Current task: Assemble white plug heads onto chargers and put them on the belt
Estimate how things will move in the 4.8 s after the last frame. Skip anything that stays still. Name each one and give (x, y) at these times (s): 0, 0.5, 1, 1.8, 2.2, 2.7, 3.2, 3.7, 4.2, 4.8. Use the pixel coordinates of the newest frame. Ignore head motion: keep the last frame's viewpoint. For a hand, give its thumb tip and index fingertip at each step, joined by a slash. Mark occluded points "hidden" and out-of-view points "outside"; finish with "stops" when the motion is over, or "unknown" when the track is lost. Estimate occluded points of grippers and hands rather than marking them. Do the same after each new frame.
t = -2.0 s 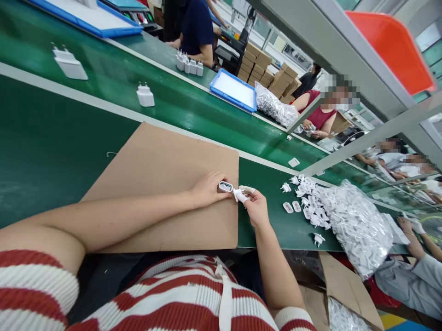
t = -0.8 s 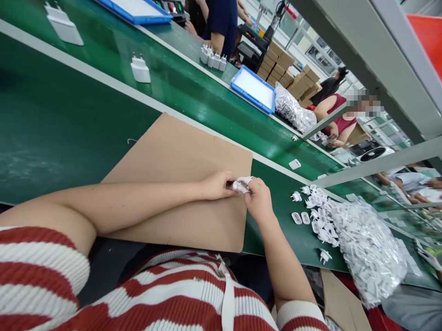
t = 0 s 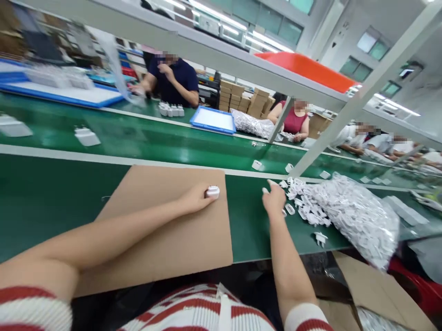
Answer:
white charger body: (213, 194) (194, 147) (132, 145) stops
white plug head: (213, 189) (194, 144) (129, 139) stops
white charger body: (258, 165) (258, 165) (258, 165) (225, 197) (216, 198) (205, 198) (208, 198) (220, 203) (204, 156) (187, 154)
white plug head: (269, 192) (267, 191) (258, 191) (254, 191) (236, 194) (214, 197) (215, 197) (221, 199) (204, 152) (182, 151)
white charger body: (289, 168) (289, 168) (289, 168) (289, 168) (289, 168) (289, 168) (289, 168) (289, 168) (289, 168) (240, 161)
white plug head: (283, 212) (283, 212) (283, 212) (283, 212) (283, 212) (283, 212) (283, 212) (283, 212) (265, 202) (266, 201)
left hand: (219, 196)/(215, 194) (203, 155)/(200, 150) (241, 170)/(242, 153) (229, 204)/(228, 195) (222, 206)/(221, 202) (223, 205)/(221, 201) (222, 206)/(221, 201) (220, 205)/(221, 202) (204, 159)/(202, 155) (240, 164)/(238, 160)
right hand: (265, 193)/(267, 184) (265, 192)/(266, 188) (259, 195)/(257, 189) (251, 192)/(252, 189) (236, 194)/(238, 193) (230, 201)/(222, 201) (231, 201)/(222, 199) (230, 203)/(231, 188) (268, 205)/(265, 198) (263, 199)/(267, 193)

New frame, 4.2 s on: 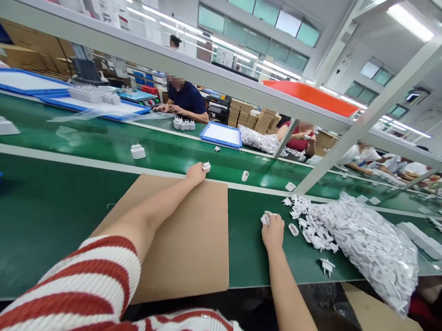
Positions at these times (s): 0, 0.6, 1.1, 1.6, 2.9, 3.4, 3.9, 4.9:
white charger body: (207, 168) (62, 138) stops
white plug head: (207, 165) (53, 136) stops
white charger body: (245, 176) (241, 175) (227, 222) (207, 220) (228, 184) hidden hidden (136, 153)
white plug head: (265, 219) (266, 217) (251, 219) (220, 218) (226, 180) hidden hidden (135, 147)
white charger body: (290, 187) (290, 187) (290, 187) (290, 187) (290, 187) (290, 187) (263, 195) (207, 212)
white plug head: (294, 230) (294, 230) (294, 230) (294, 230) hidden (263, 217) (258, 218) (226, 213)
left hand: (207, 170)/(204, 167) (242, 177)/(240, 173) (229, 229)/(232, 216) (227, 227)/(226, 223) (224, 186)/(221, 181) unknown
right hand: (267, 222)/(265, 214) (263, 215)/(267, 209) (252, 217)/(253, 212) (238, 223)/(228, 219) (280, 228)/(287, 223) (261, 224)/(262, 215) (257, 226)/(258, 213) (228, 214)/(224, 209)

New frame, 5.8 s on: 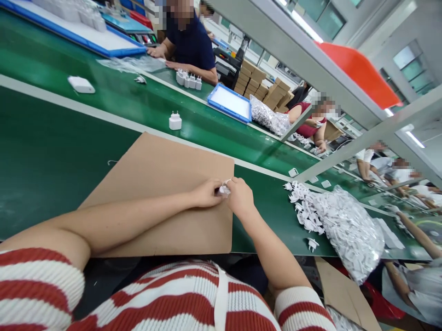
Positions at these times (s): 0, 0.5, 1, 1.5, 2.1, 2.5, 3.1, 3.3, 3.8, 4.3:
white charger body: (221, 191) (226, 192) (224, 188) (241, 184) (246, 179) (251, 186) (239, 140) (227, 132) (180, 129) (180, 129)
white plug head: (225, 189) (230, 189) (224, 184) (247, 174) (246, 173) (251, 178) (245, 137) (231, 128) (180, 123) (180, 123)
white charger body: (293, 172) (293, 172) (293, 172) (293, 172) (293, 172) (293, 172) (293, 172) (293, 172) (293, 172) (273, 161)
left hand: (224, 196)/(223, 194) (221, 184)/(225, 187) (227, 192)/(229, 187) (232, 189)/(234, 175) (233, 192)/(232, 183) (231, 187)/(229, 181) (224, 144)/(222, 137) (217, 139)/(215, 132) (250, 155)/(246, 143) (254, 165)/(253, 154)
right hand: (230, 192)/(225, 189) (231, 193)/(226, 186) (228, 186)/(232, 179) (232, 192)/(234, 176) (231, 194)/(236, 178) (231, 194)/(232, 178) (272, 185)/(278, 180) (288, 192)/(291, 188) (282, 191)/(281, 187) (274, 191)/(272, 183)

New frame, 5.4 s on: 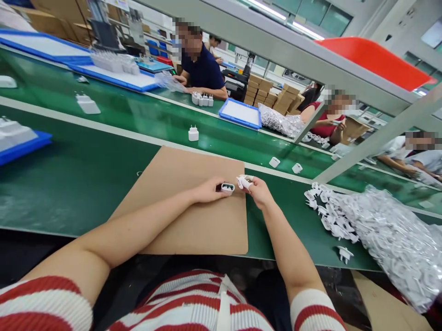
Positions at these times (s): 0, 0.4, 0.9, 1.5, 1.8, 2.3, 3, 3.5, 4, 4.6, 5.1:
white charger body: (228, 188) (228, 184) (228, 179) (236, 185) (233, 186) (226, 185) (230, 186) (267, 196) (205, 135) (156, 123) (156, 123)
white plug head: (242, 182) (235, 180) (230, 167) (249, 176) (237, 182) (226, 181) (232, 182) (269, 193) (204, 132) (154, 118) (154, 118)
white charger body: (274, 163) (274, 163) (274, 163) (274, 163) (274, 163) (274, 163) (274, 163) (274, 163) (274, 163) (219, 139) (238, 185)
white plug head: hidden hidden hidden hidden hidden hidden hidden hidden hidden (270, 177) (256, 184)
left hand: (229, 195)/(230, 188) (235, 194)/(234, 188) (234, 197)/(234, 184) (234, 204)/(236, 182) (237, 199)/(233, 191) (238, 198)/(229, 193) (236, 197)/(230, 194) (239, 200)/(241, 194) (201, 139)/(198, 136) (214, 146)/(216, 143) (238, 192)/(236, 184)
right hand: (238, 182)/(239, 179) (239, 183)/(242, 176) (242, 181)/(243, 179) (246, 181)/(245, 180) (241, 191)/(237, 189) (240, 193)/(232, 190) (241, 195)/(236, 195) (240, 193)/(237, 179) (297, 192)/(300, 188) (267, 178)/(268, 176) (251, 186)/(251, 182)

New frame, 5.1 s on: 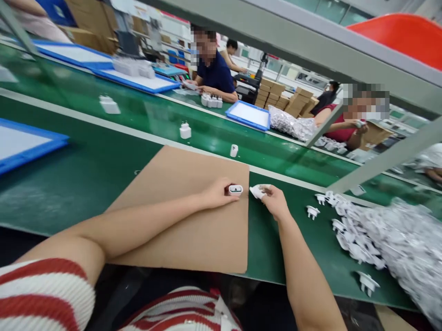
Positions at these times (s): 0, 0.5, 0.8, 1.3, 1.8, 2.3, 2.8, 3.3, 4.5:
white charger body: (235, 190) (229, 187) (227, 188) (231, 192) (227, 144) (219, 141) stops
white plug head: (256, 191) (223, 179) (226, 183) (230, 188) (228, 139) (221, 135) stops
white charger body: (234, 151) (234, 151) (234, 151) (234, 151) (234, 151) (198, 134) (238, 186) (235, 190) (228, 189)
white plug head: (313, 212) (313, 212) (313, 212) (313, 212) (294, 202) (274, 192) (259, 190) (251, 189) (237, 191)
left hand: (239, 198)/(238, 188) (241, 200)/(234, 197) (240, 200)/(235, 197) (235, 199)/(235, 198) (229, 150)/(229, 146) (202, 140)/(194, 133) (236, 189)/(237, 182) (238, 199)/(239, 188) (240, 202)/(232, 196)
right hand: (254, 192)/(255, 188) (243, 191)/(240, 190) (248, 197)/(239, 195) (245, 195)/(240, 183) (297, 204)/(302, 199) (276, 194)/(267, 188) (257, 191)/(258, 183) (251, 189)/(253, 184) (244, 197)/(235, 193)

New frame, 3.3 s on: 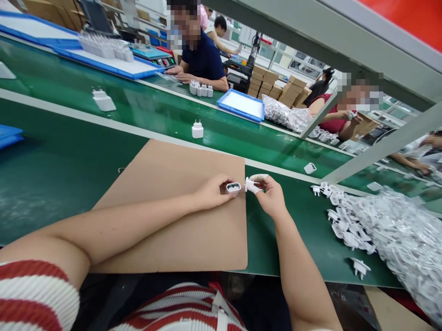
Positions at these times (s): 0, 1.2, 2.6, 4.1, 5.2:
white charger body: (233, 188) (226, 187) (221, 192) (244, 191) (234, 185)
white plug head: (249, 185) (234, 187) (235, 185) (239, 189) (239, 188)
left hand: (235, 196)/(236, 184) (238, 198)/(229, 193) (231, 179)/(232, 188) (237, 196)/(234, 194) (236, 196)/(239, 191)
right hand: (248, 184)/(250, 179) (241, 192)/(231, 190) (243, 189)/(241, 187) (333, 218)/(355, 229) (309, 188)/(309, 188)

